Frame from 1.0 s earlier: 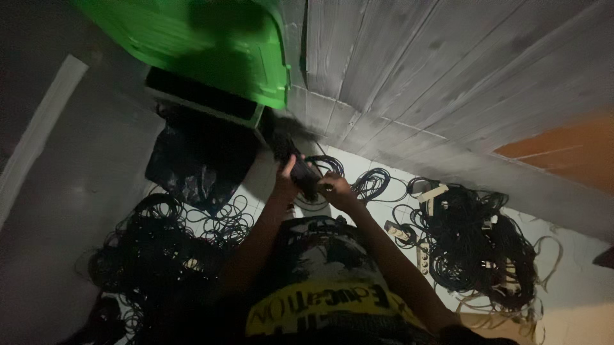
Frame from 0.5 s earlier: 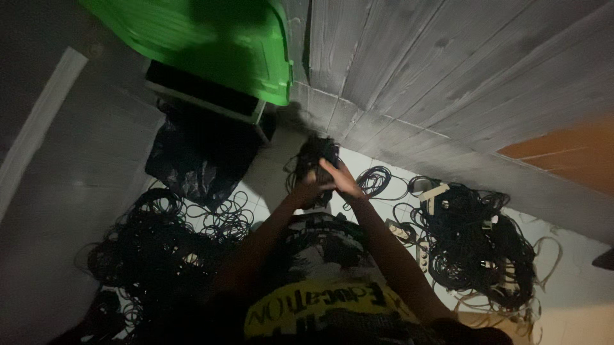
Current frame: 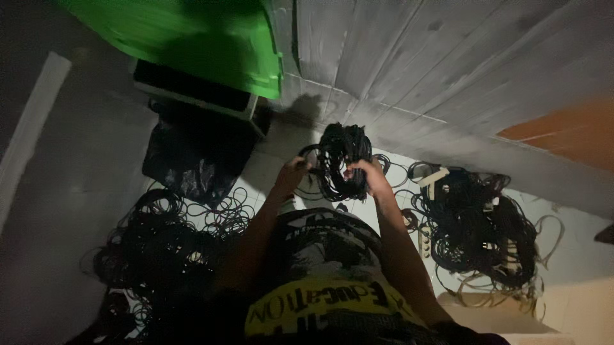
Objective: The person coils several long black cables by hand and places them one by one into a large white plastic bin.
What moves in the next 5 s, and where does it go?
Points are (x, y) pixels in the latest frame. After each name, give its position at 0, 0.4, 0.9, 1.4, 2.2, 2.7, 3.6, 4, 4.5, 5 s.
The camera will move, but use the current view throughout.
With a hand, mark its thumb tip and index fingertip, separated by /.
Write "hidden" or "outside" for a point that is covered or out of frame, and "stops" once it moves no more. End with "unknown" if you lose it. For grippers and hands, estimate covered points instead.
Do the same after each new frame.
large black cable coil: (342, 161) (337, 168) (327, 175) (339, 161) (326, 164) (324, 152) (400, 193) (450, 267) (453, 334) outside
left hand: (311, 169)/(301, 164) (289, 139)/(293, 120) (292, 136)/(307, 135) (299, 162)/(308, 162) (292, 162)/(301, 164) (293, 144)/(298, 151) (374, 168)/(373, 177) (444, 232)/(439, 236) (476, 308)/(466, 306) (455, 342)/(448, 339)
right hand: (355, 165)/(351, 165) (365, 177)/(353, 171) (369, 187)/(351, 180) (383, 172)/(366, 165) (355, 179)/(354, 173) (357, 157)/(356, 158) (426, 217)/(429, 214) (460, 304)/(467, 304) outside outside

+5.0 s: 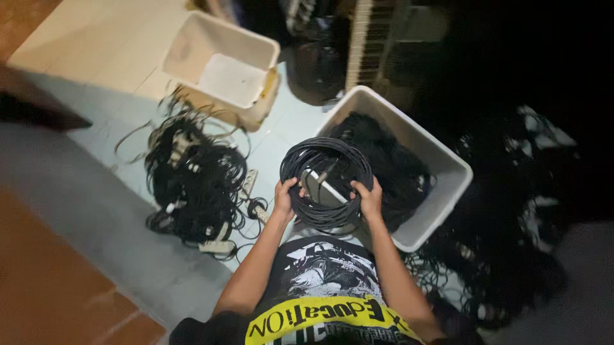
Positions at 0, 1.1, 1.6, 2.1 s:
large black cable coil: (326, 183) (414, 182) (405, 175) (408, 179)
left hand: (295, 178)/(298, 179) (390, 163)/(389, 164) (390, 153)/(390, 153) (396, 156)/(394, 158)
right hand: (353, 181)/(358, 177) (440, 195)/(440, 195) (424, 191)/(424, 194) (413, 196)/(424, 202)

